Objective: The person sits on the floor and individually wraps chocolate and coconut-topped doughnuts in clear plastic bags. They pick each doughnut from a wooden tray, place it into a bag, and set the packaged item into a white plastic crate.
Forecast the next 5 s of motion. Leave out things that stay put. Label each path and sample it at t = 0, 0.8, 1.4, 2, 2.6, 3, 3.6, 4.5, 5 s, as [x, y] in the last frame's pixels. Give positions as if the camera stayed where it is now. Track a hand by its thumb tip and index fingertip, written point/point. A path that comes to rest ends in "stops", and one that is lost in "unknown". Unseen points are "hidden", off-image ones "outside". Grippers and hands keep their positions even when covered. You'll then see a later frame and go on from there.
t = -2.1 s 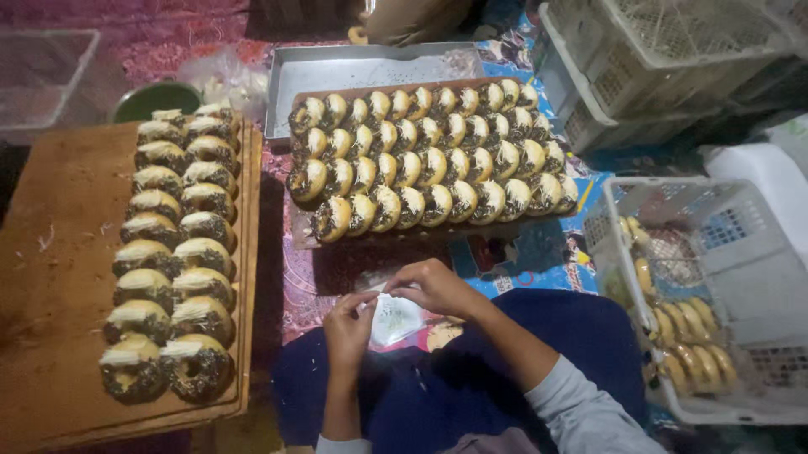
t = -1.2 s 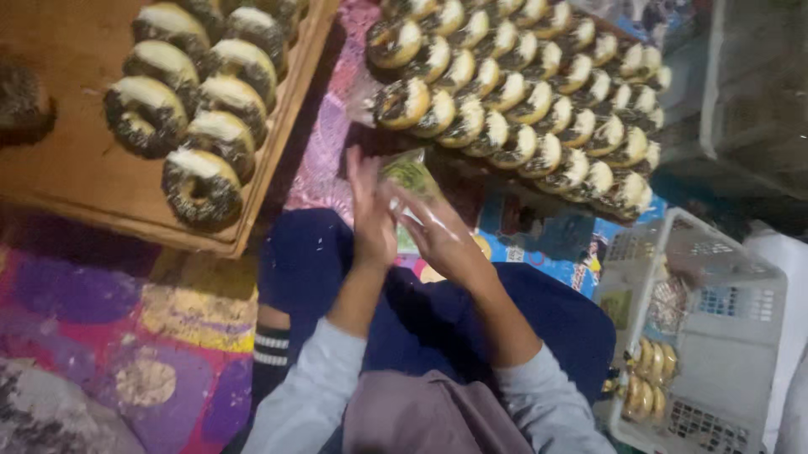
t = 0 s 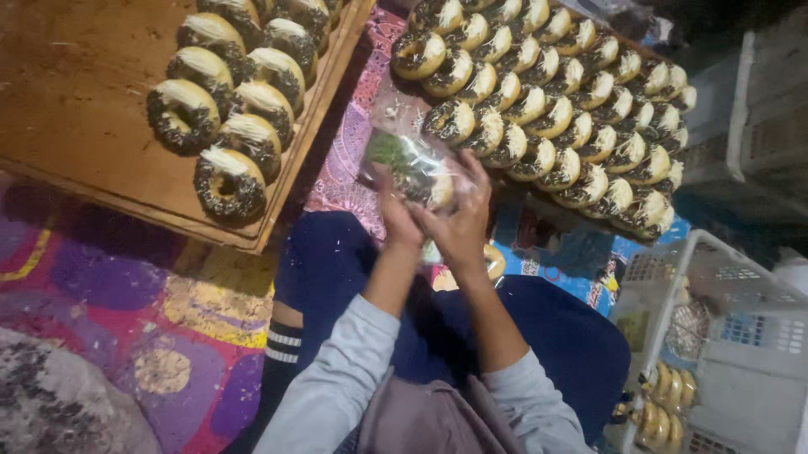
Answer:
chocolate-topped doughnut: [427, 185] [347, 237] [327, 272] [332, 272] [331, 272] [333, 275] [339, 278] [347, 243] [364, 281]
clear plastic bag with green logo: [407, 168] [353, 236] [330, 267] [336, 268] [337, 269] [339, 270] [345, 270] [348, 238] [363, 277]
left hand: [376, 169]/[411, 147] [340, 248]/[345, 235] [302, 260]/[320, 255] [307, 261]/[325, 259] [308, 268]/[327, 264] [319, 271]/[332, 261] [325, 264]/[338, 256] [333, 244]/[332, 233] [334, 260]/[342, 258]
right hand: [411, 208]/[444, 164] [377, 242]/[369, 215] [407, 101]/[399, 89] [432, 117]/[438, 118] [414, 118]/[413, 113] [368, 259]/[364, 249] [368, 275]/[353, 269] [392, 260]/[388, 222] [383, 244]/[362, 250]

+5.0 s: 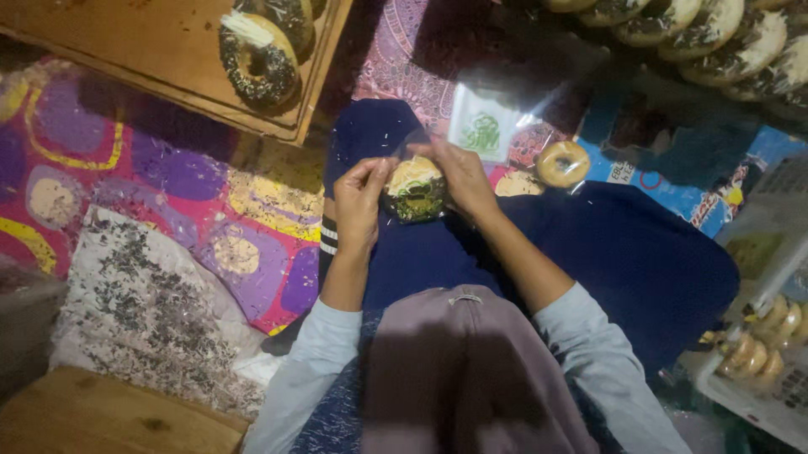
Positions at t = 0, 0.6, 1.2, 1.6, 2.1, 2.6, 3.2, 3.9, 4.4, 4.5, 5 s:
chocolate-topped doughnut: [415, 189] [412, 194] [422, 204] [421, 208] [405, 194] [411, 184] [415, 181] [398, 174] [584, 157] [576, 154] [574, 163]
clear plastic bag with green logo: [415, 184] [414, 193] [426, 206] [422, 208] [406, 193] [411, 178] [414, 178] [398, 173] [584, 157] [576, 154] [574, 163]
clear plastic bag with green logo: hidden hidden hidden hidden hidden hidden hidden [489, 129] [489, 129] [484, 126] [477, 116]
left hand: [382, 164]/[392, 162] [373, 184]/[381, 185] [400, 219]/[406, 220] [397, 199]/[406, 201] [381, 171]/[393, 173] [387, 155]/[394, 155] [397, 133]/[404, 133] [365, 186]/[369, 189] [489, 105]/[493, 82] [489, 102]/[490, 88] [462, 79]/[454, 54]
right hand: [438, 146]/[414, 153] [456, 185]/[441, 186] [441, 248]/[437, 200] [435, 235]/[427, 198] [429, 207]/[418, 182] [447, 171]/[441, 160] [433, 165]/[423, 162] [418, 172]/[431, 185] [611, 140]/[620, 140] [597, 138]/[629, 128] [501, 111]/[511, 85]

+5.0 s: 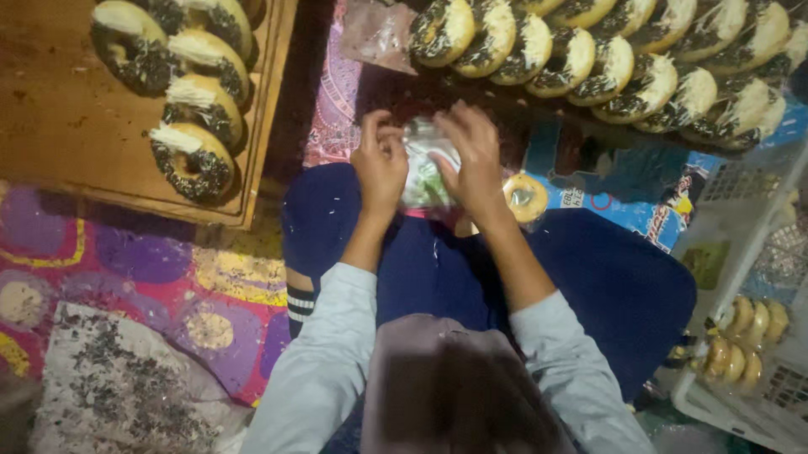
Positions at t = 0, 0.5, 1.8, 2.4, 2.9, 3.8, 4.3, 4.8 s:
chocolate-topped doughnut: [442, 32] [442, 32] [442, 32] [440, 25] [367, 115] [366, 153] [327, 260] [335, 294]
clear plastic bag with green logo: [427, 161] [437, 140] [369, 97] [376, 97] [390, 93] [402, 125] [357, 230] [361, 255]
left hand: [401, 137]/[388, 115] [368, 100]/[360, 90] [321, 88]/[327, 80] [328, 82]/[345, 74] [321, 94]/[337, 59] [422, 200]/[420, 193] [357, 268]/[352, 258] [300, 281]/[308, 280]
right hand: [442, 167]/[447, 142] [417, 147]/[412, 135] outside [457, 68]/outside [394, 154]/[406, 93] [386, 174]/[397, 117] [366, 258]/[346, 225] [345, 299]/[341, 262]

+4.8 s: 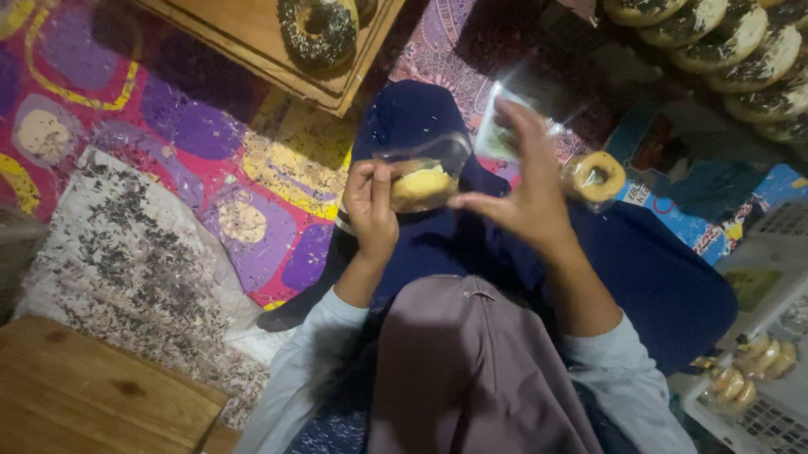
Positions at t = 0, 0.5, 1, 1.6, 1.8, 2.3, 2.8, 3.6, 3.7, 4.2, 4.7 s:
chocolate-topped doughnut: [422, 188] [422, 201] [428, 199] [436, 199] [431, 203] [443, 185] [438, 175] [447, 132] [438, 150] [439, 157] [528, 187]
clear plastic bag with green logo: [424, 177] [424, 190] [429, 186] [436, 194] [433, 192] [443, 175] [439, 166] [448, 133] [438, 150] [440, 157] [528, 187]
left hand: [381, 169]/[388, 172] [387, 162]/[393, 165] [392, 161]/[399, 157] [417, 177]/[424, 164] [404, 167]/[414, 152] [412, 167]/[418, 156] [374, 134]/[401, 123] [402, 132]/[407, 142] [401, 146]/[404, 161] [411, 176]/[408, 185] [501, 203]/[497, 194]
right hand: [444, 188]/[458, 145] [433, 206]/[443, 151] [455, 189]/[480, 150] [442, 144]/[424, 107] [518, 110]/[530, 77] [507, 95]/[514, 62] [461, 169]/[446, 145] [493, 116]/[487, 142] [481, 138]/[483, 160] [494, 191]/[516, 165] [544, 180]/[547, 170]

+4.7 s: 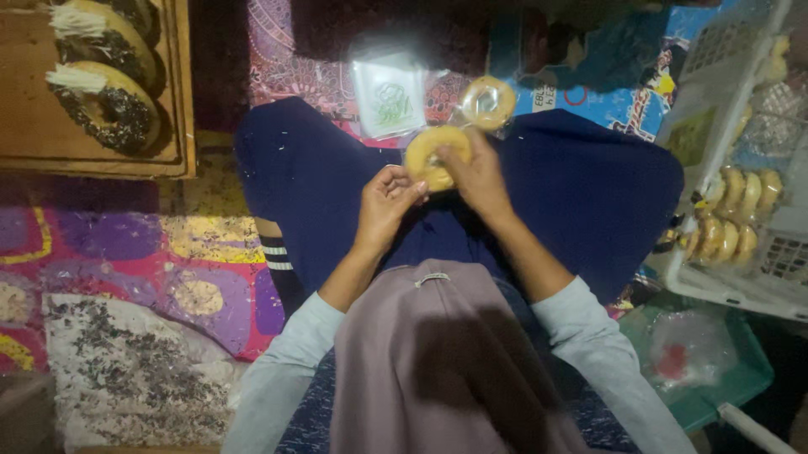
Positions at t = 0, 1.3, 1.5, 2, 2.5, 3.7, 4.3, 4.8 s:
chocolate-topped doughnut: [487, 102] [487, 102] [487, 102] [491, 105] [469, 122] hidden hidden hidden
chocolate-topped doughnut: [438, 156] [436, 197] [458, 168] [492, 91] [469, 113] hidden hidden hidden
clear plastic bag with green logo: [486, 103] [486, 103] [486, 103] [491, 105] [469, 122] hidden hidden hidden
clear plastic bag with green logo: [438, 156] [435, 194] [458, 168] [492, 91] [469, 113] hidden hidden hidden
doughnut in clear wrapper: hidden hidden hidden [487, 120] [460, 132] hidden hidden hidden
left hand: [422, 181]/[417, 173] [410, 181]/[423, 179] [405, 156]/[421, 159] [474, 94]/[468, 81] [456, 117]/[444, 108] [735, 103]/[726, 100] [730, 100]/[722, 97] [583, 177]/[581, 163]
right hand: [444, 145]/[447, 131] [448, 195]/[449, 166] [478, 166]/[481, 141] [515, 132]/[499, 107] [475, 117]/[498, 106] [759, 144]/outside [750, 129]/outside [751, 130]/[764, 114]

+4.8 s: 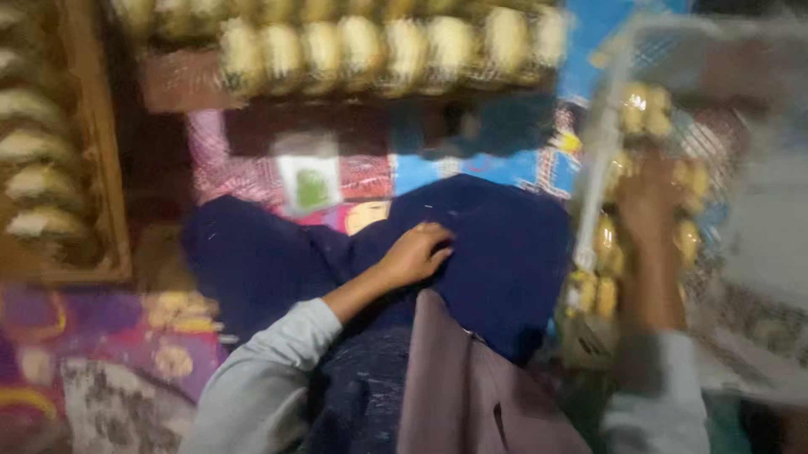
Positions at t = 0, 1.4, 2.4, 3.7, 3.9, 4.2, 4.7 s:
chocolate-topped doughnut: [241, 53] [241, 53] [241, 53] [197, 165] [182, 171] [182, 163] [176, 245]
clear plastic bag with green logo: [308, 178] [323, 174] [183, 192] [160, 141] [137, 138] [146, 174] [151, 259]
left hand: [446, 242]/[446, 228] [310, 161]/[316, 153] [250, 232]/[242, 227] [150, 144]/[161, 123] [147, 159]/[159, 125] [211, 198]/[200, 174] [214, 289]/[194, 269]
right hand: [625, 173]/[637, 155] [390, 131]/[409, 134] [260, 213]/[232, 179] [210, 199]/[206, 119] [201, 200]/[194, 149] [205, 188]/[180, 138] [208, 260]/[200, 218]

